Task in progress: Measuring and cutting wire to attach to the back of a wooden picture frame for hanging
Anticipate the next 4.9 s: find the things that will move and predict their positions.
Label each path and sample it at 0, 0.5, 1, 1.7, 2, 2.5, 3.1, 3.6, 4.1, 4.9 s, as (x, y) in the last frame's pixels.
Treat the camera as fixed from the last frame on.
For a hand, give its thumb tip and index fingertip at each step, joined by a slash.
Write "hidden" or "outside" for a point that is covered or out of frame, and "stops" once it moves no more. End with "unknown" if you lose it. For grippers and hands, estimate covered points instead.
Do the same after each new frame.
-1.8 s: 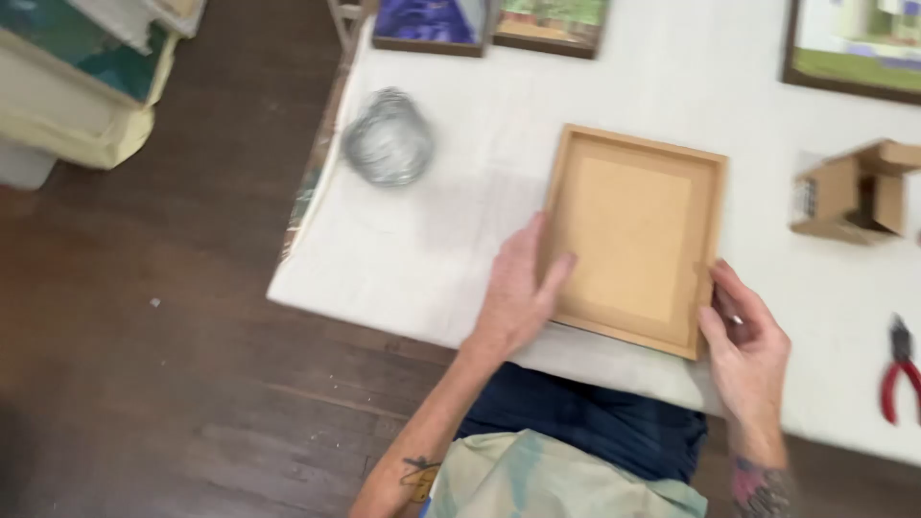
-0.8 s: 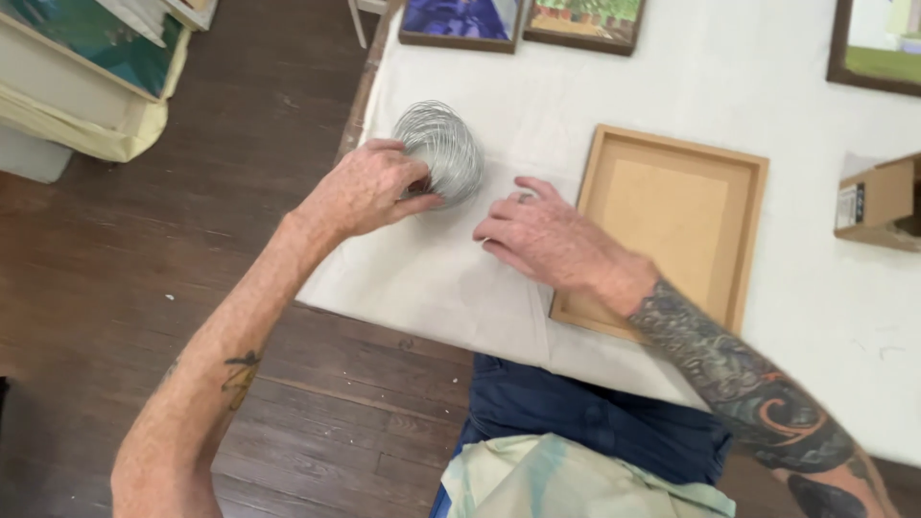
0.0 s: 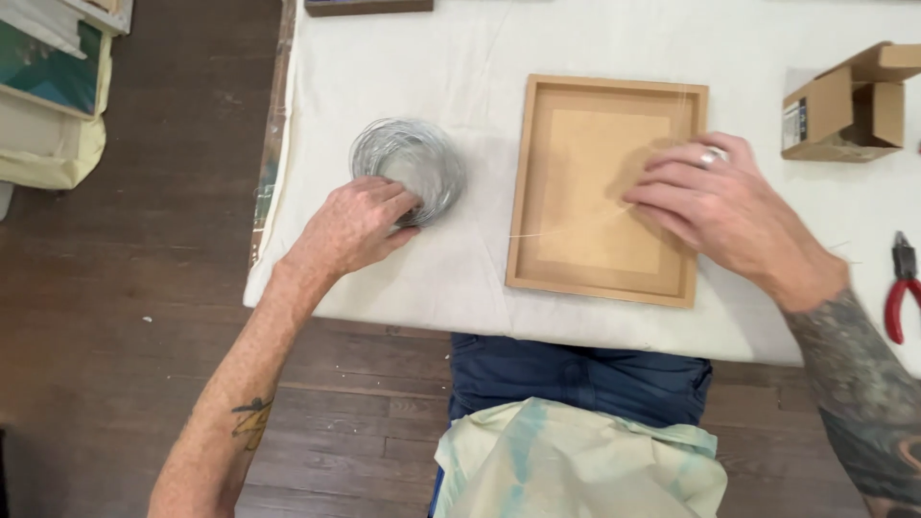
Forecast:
thin strand of silver wire: (540, 233) (562, 256) (597, 266) (598, 279) (592, 276) (590, 276) (598, 283) (589, 270) (590, 263) (592, 261)
left hand: (413, 232)/(405, 212) (414, 221)/(410, 185) (485, 248)/(497, 246) (492, 253)/(494, 256) (474, 249)/(477, 253) (469, 250)/(474, 254) (477, 254)/(480, 253) (467, 241)/(469, 239) (464, 238)/(468, 234) (474, 237)/(479, 236)
right hand: (641, 225)/(623, 198) (705, 256)/(700, 235) (718, 259)/(725, 223) (722, 265)/(731, 238) (709, 267)/(728, 232) (716, 269)/(719, 242) (707, 266)/(719, 246) stops

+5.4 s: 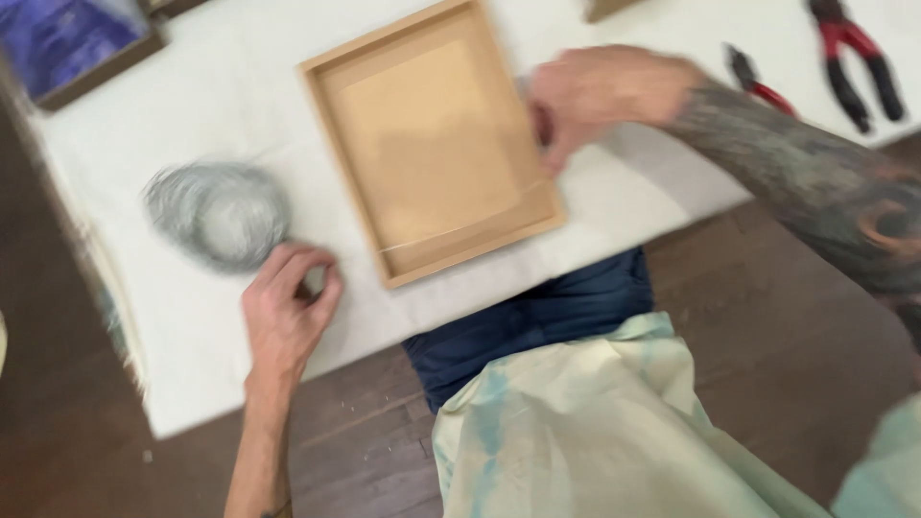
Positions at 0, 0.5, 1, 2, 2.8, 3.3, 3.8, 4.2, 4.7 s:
small red-handled pliers: (754, 83) (754, 83) (754, 83) (624, 118) (342, 202) (297, 212) (287, 208) (279, 211) (231, 152)
thin strand of silver wire: (449, 229) (451, 229) (449, 235) (313, 149) (250, 143) (256, 135) (256, 147) (245, 148) hidden
left hand: (328, 266)/(334, 269) (333, 267)/(334, 265) (328, 268)/(332, 269) (306, 247)/(310, 246) (279, 214)/(273, 213) (282, 209)/(281, 207) (280, 206)/(274, 202) (268, 208)/(264, 205) (271, 204)/(266, 198)
right hand: (552, 176)/(552, 146) (552, 172)/(559, 143) (552, 171)/(560, 148) (602, 158)/(594, 152) (368, 213)/(367, 187) (322, 217)/(336, 196) (312, 212)/(341, 196) (308, 215)/(320, 196) (230, 182)/(230, 153)

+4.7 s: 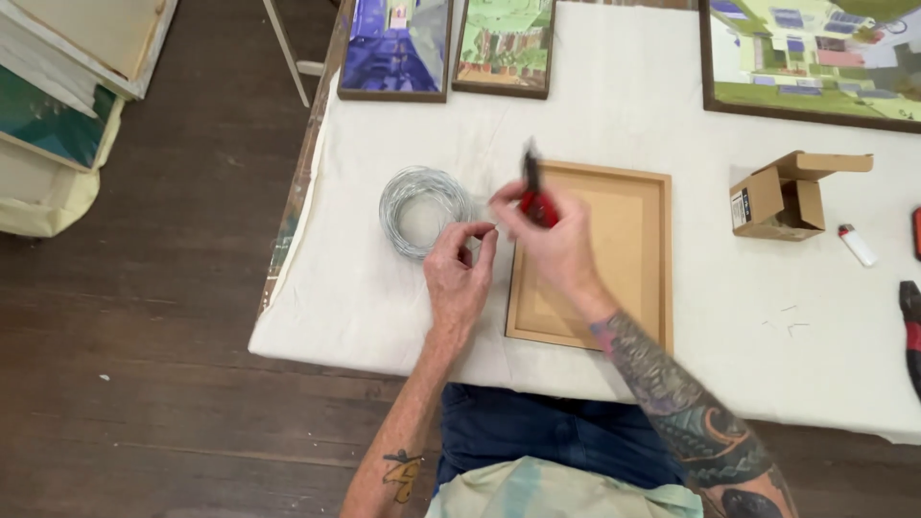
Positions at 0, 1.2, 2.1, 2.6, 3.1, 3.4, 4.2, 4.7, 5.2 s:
small red-handled pliers: (535, 194) (564, 240) (881, 354) (872, 350) stops
thin strand of silver wire: hidden hidden (690, 248) (693, 259) (669, 275) (695, 283) (704, 287) (625, 274) (606, 318)
left hand: (492, 234)/(493, 229) (508, 203)/(519, 168) (611, 246)/(620, 241) (619, 262)/(634, 261) (650, 286)/(645, 289) (633, 297)/(628, 300) (575, 304)/(576, 303) (552, 275)/(562, 278) (530, 296)/(536, 296)
right hand: (490, 207)/(501, 192) (518, 252)/(524, 237) (868, 365)/(895, 340) (701, 291)/(722, 242) (693, 266)/(693, 270) (737, 280)/(752, 277) (857, 284)/(859, 278) (706, 339)/(687, 315) (695, 320)/(686, 305)

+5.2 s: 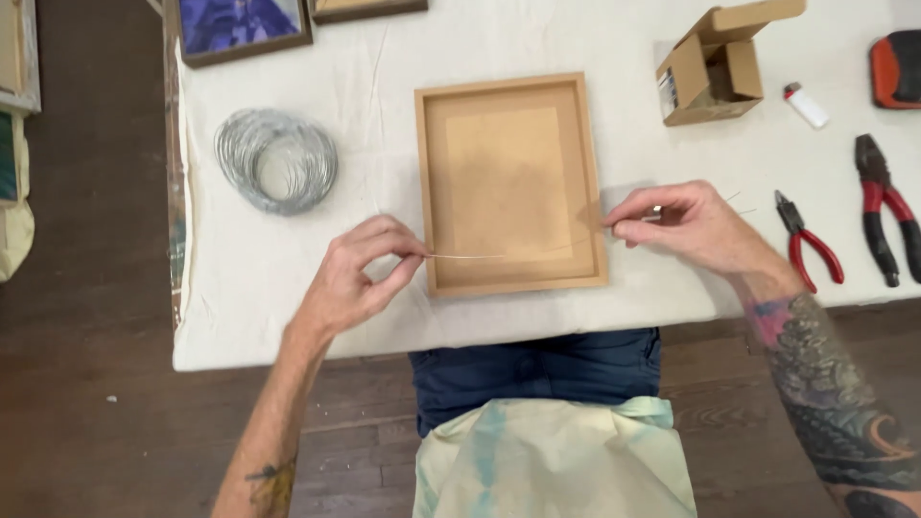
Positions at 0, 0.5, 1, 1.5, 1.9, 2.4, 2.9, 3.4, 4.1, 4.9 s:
small red-handled pliers: (802, 237) (802, 237) (802, 237) (802, 237) (802, 237) (802, 237) (802, 237) (802, 237) (802, 237) (868, 233)
left hand: (421, 253)/(427, 252) (413, 249)/(413, 247) (420, 253)/(414, 241) (423, 256)/(410, 231) (416, 255)/(397, 232) (410, 257)/(394, 230) (413, 255)/(393, 230) (414, 256)/(395, 224) (633, 208)/(642, 165) (655, 222)/(657, 177)
right hand: (617, 235)/(607, 219) (603, 241)/(606, 241) (607, 245)/(611, 253) (612, 252)/(618, 243) (614, 247)/(618, 253) (609, 248)/(617, 249) (609, 250)/(617, 249) (596, 255)/(604, 235) (655, 209)/(666, 202) (834, 229)/(820, 229)

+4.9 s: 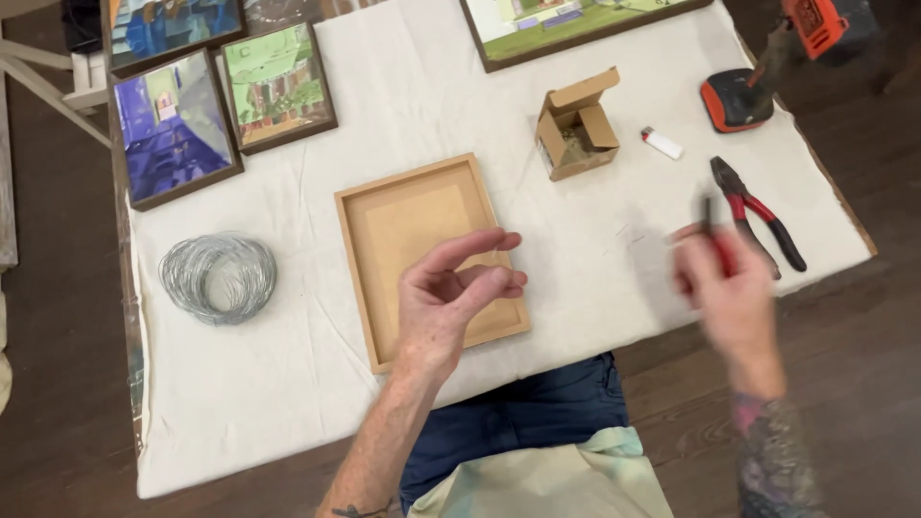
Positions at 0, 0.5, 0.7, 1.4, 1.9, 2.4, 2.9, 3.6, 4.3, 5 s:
small red-handled pliers: (714, 242) (520, 276) (513, 279) (511, 281) (512, 285) (516, 285) (511, 275) (485, 308) (464, 314) (460, 308)
thin strand of silver wire: hidden (513, 198) (520, 194) (540, 188) (539, 189) (545, 194) (542, 198) (515, 249) (532, 277) (552, 309)
left hand: (505, 275)/(500, 238) (480, 277)/(482, 237) (479, 278)/(484, 238) (484, 281)/(490, 239) (480, 279)/(489, 236) (483, 280)/(491, 239) (520, 289)/(523, 275) (507, 322)/(505, 331) (489, 325)/(486, 344) (489, 310)/(471, 347)
right hand: (684, 244)/(676, 246) (501, 288)/(521, 290) (488, 288)/(505, 284) (492, 294)/(508, 295) (488, 297)/(513, 302) (494, 297)/(517, 304) (559, 265)/(492, 234) (516, 245)/(520, 205) (479, 283)/(467, 272) (476, 278)/(467, 270)

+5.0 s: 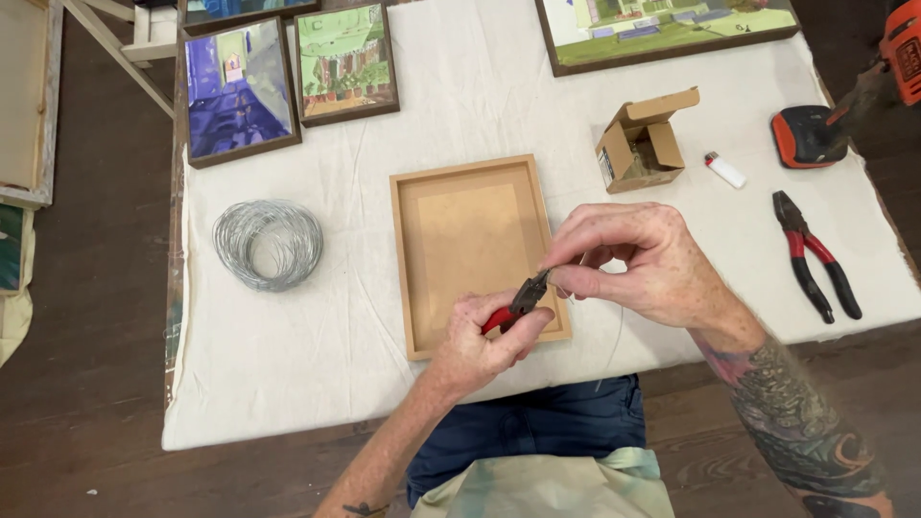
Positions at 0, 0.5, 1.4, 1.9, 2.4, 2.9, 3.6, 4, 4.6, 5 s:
small red-handled pliers: (517, 307) (488, 295) (504, 306) (510, 313) (506, 314) (487, 304) (485, 271) (505, 281) (515, 296) (532, 323)
thin strand of silver wire: (620, 319) (640, 324) (613, 256) (623, 261) (633, 266) (664, 265) (586, 223) (600, 239) (623, 264) (670, 326)
left hand: (548, 313)/(525, 347) (517, 288)/(510, 327) (532, 306)/(511, 335) (536, 311)/(527, 323) (529, 309)/(519, 330) (504, 304)/(499, 348) (504, 270)/(503, 324) (525, 283)/(518, 318) (536, 299)/(524, 333) (559, 328)/(538, 353)
right hand: (550, 278)/(543, 269) (559, 254)/(557, 249) (673, 277)/(688, 223) (590, 259)/(587, 263) (714, 265)/(720, 255) (836, 261)/(836, 263) (663, 230)/(660, 211) (536, 265)/(540, 243) (558, 277)/(559, 262) (599, 289)/(580, 285)

